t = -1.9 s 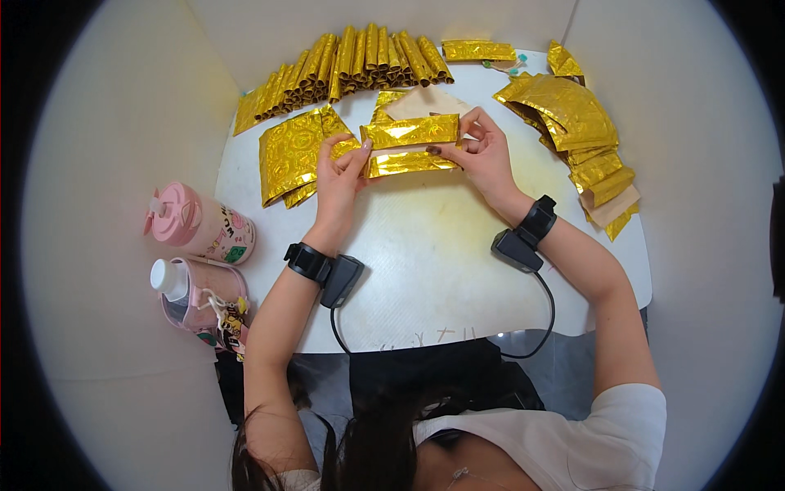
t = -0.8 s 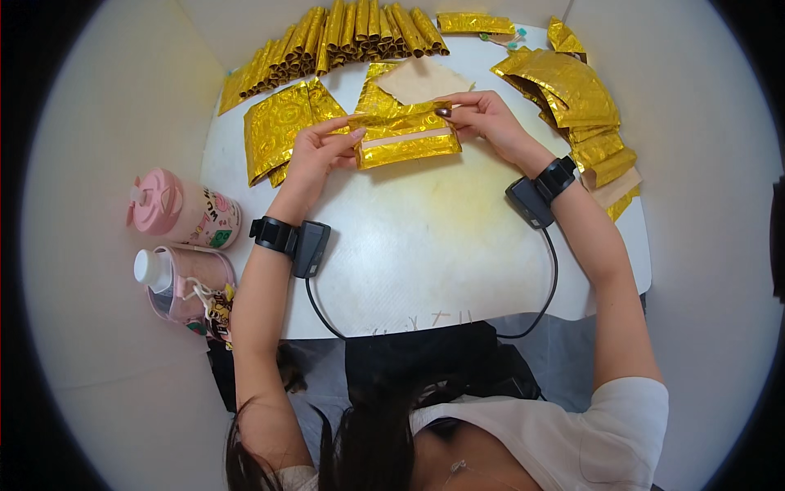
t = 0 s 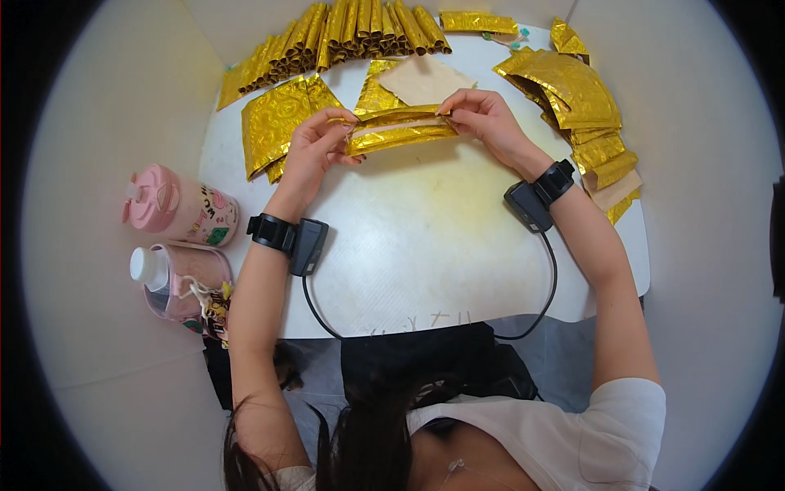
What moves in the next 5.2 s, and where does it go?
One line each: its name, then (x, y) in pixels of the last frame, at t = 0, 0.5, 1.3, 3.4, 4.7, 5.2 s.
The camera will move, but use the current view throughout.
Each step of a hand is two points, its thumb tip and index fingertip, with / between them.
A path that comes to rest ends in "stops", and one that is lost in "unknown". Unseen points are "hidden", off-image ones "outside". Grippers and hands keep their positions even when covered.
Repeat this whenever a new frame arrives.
left hand: (346, 126)/(353, 119) (359, 130)/(363, 116) (359, 122)/(350, 100) (343, 117)/(335, 100) (340, 138)/(348, 134) (332, 119)/(348, 112)

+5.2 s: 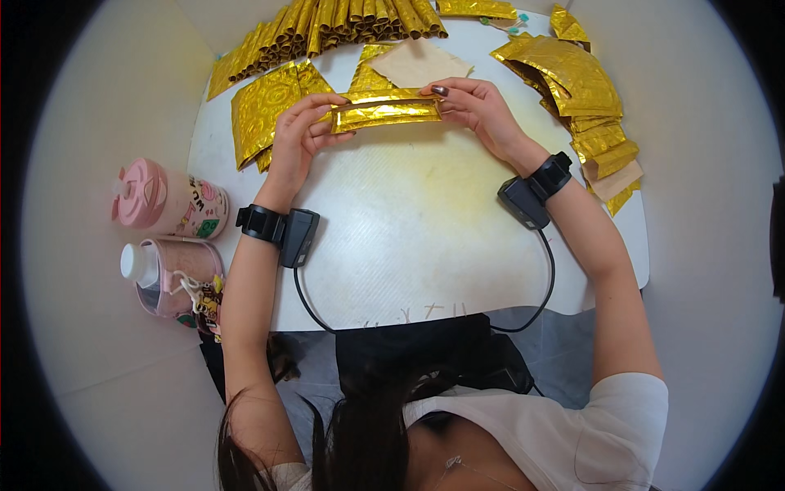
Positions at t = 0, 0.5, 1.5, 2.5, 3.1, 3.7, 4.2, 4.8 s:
gold foil paper sheet: (386, 109) (389, 110) (446, 80) (452, 63) (451, 64) (447, 63) (447, 67) (407, 77)
left hand: (324, 105)/(341, 98) (350, 116)/(353, 98) (445, 103)/(442, 105) (463, 75)/(463, 80) (456, 78)/(457, 85) (456, 76)/(454, 83) (455, 79)/(453, 86) (418, 62)/(427, 68)
right hand: (445, 97)/(423, 88) (440, 105)/(426, 89) (351, 235)/(286, 218) (255, 396)/(222, 403) (247, 470)/(225, 458) (173, 445)/(169, 443) (161, 353)/(155, 354) (369, 50)/(340, 36)

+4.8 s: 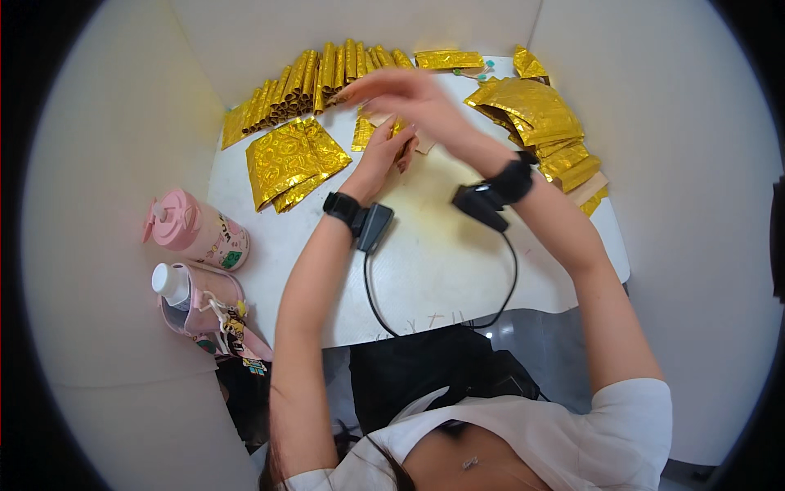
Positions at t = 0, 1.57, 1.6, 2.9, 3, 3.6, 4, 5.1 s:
gold foil paper sheet: (397, 126) (369, 185) (367, 186) (367, 190) (366, 190) (376, 182) (380, 172) (392, 143)
left hand: (406, 112)/(413, 117) (381, 166)/(393, 161) (382, 165)/(393, 160) (372, 165)/(385, 162) (374, 166)/(386, 162) (380, 168)/(383, 146) (382, 160)/(378, 137) (387, 163)/(379, 157)
right hand: (371, 106)/(349, 94) (403, 156)/(389, 144) (403, 154)/(391, 144) (399, 148)/(393, 147) (399, 148)/(393, 147) (397, 146)/(394, 144) (399, 139)/(392, 138) (422, 111)/(414, 115)

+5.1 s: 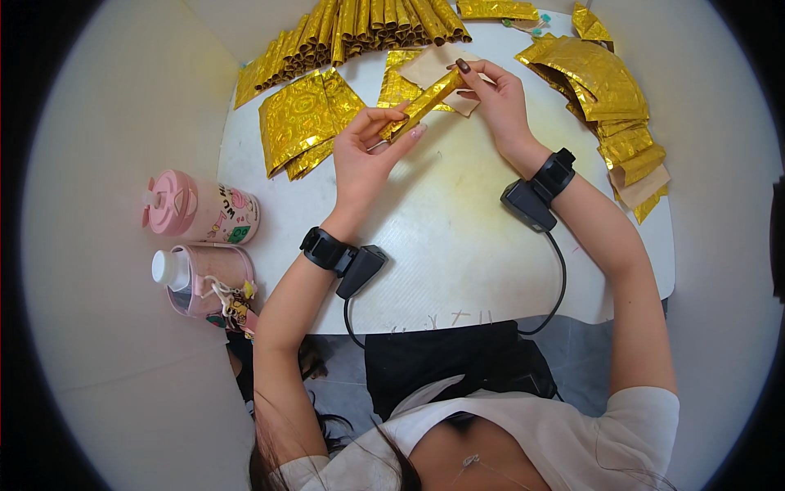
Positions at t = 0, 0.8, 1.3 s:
gold foil paper sheet: (423, 104) (421, 99) (414, 89)
left hand: (416, 130)/(407, 121) (404, 124)/(392, 121) (380, 114)/(366, 115)

